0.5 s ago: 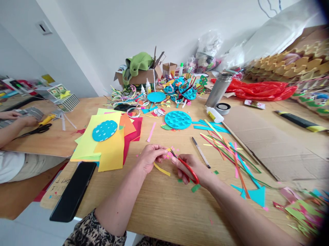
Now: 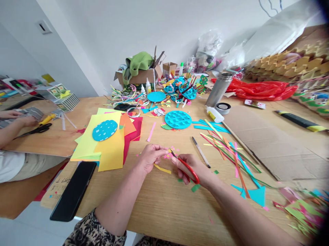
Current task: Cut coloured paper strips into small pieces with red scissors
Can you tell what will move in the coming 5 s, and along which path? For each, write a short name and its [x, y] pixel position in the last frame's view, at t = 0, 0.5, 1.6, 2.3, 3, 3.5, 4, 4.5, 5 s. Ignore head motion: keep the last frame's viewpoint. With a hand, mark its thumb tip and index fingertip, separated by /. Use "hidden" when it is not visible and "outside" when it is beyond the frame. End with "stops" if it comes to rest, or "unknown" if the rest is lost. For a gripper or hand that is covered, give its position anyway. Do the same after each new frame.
yellow paper strip: [159, 167] [159, 167] [157, 168] [161, 167] [167, 173] [167, 173] [168, 173] [168, 170] [160, 164]

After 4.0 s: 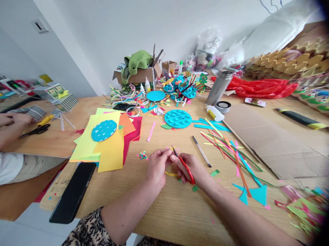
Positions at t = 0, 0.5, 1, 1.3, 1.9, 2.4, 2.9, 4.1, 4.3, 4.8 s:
yellow paper strip: [168, 174] [168, 171] [161, 164] [158, 163] [160, 165] [159, 165] [159, 166] [167, 169] stops
left hand: [173, 150]/[173, 152] [174, 151]/[172, 152] [169, 147]/[165, 148] [168, 150]/[164, 150] [169, 154]/[166, 153] [169, 154]/[166, 154] [169, 154]/[166, 154] [174, 150]/[172, 152] stops
right hand: [168, 157]/[177, 166] [170, 155]/[180, 164] [170, 156]/[180, 168] [168, 160]/[178, 170] [168, 163]/[178, 171] [167, 163]/[177, 171] [167, 164]/[178, 171] [169, 156]/[177, 166] stops

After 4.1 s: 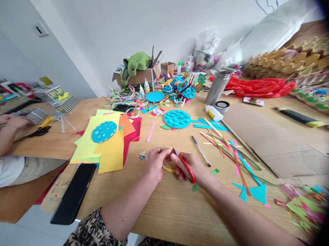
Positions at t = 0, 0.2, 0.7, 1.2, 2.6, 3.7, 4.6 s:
yellow paper strip: [167, 169] [168, 169] [168, 170] [168, 170] [160, 164] [159, 165] [156, 166]
left hand: [173, 150]/[172, 152] [174, 150]/[172, 152] [174, 151]/[173, 153] [174, 151]/[173, 153] [169, 150]/[165, 152] [169, 153]/[167, 154] [168, 152]/[167, 153]
right hand: [169, 156]/[176, 166] [169, 157]/[176, 166] [168, 157]/[176, 166] [168, 157]/[176, 166] [169, 157]/[178, 168] [166, 164]/[178, 169] [167, 162]/[180, 169]

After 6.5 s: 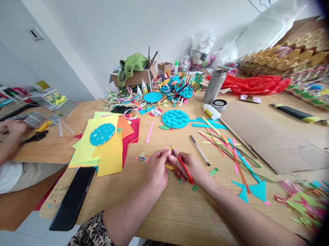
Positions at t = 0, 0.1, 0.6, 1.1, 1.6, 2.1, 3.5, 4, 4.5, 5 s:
yellow paper strip: [170, 167] [170, 167] [170, 165] [161, 163] [161, 163] [160, 163] [160, 165] [159, 165] [160, 162] [169, 164]
right hand: [166, 157]/[176, 165] [167, 156]/[176, 165] [168, 155]/[178, 164] [168, 160]/[178, 168] [167, 162]/[178, 169] [166, 163]/[179, 169] [166, 164]/[179, 170] [166, 164]/[179, 170] [169, 158]/[180, 167] [167, 156]/[176, 165]

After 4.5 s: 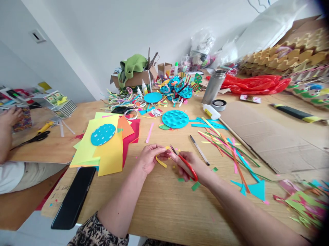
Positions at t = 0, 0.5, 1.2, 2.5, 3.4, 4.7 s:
yellow paper strip: [160, 161] [169, 164] [169, 164] [170, 165] [159, 163] [159, 164]
right hand: [168, 157]/[179, 167] [167, 156]/[175, 165] [167, 156]/[175, 165] [167, 156]/[175, 164] [167, 163]/[176, 170] [165, 165]/[177, 170]

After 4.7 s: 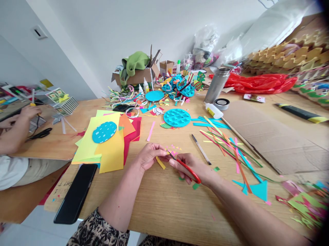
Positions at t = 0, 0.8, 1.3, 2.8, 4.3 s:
yellow paper strip: [160, 163] [158, 162] [164, 161] [169, 163] [159, 162]
left hand: [169, 154]/[168, 154] [169, 153]/[168, 153] [171, 148]/[170, 148] [174, 149]/[173, 152] [169, 154]/[168, 155]
right hand: [166, 163]/[179, 169] [167, 163]/[180, 169] [169, 156]/[177, 165] [168, 155]/[176, 163] [167, 163]/[178, 170]

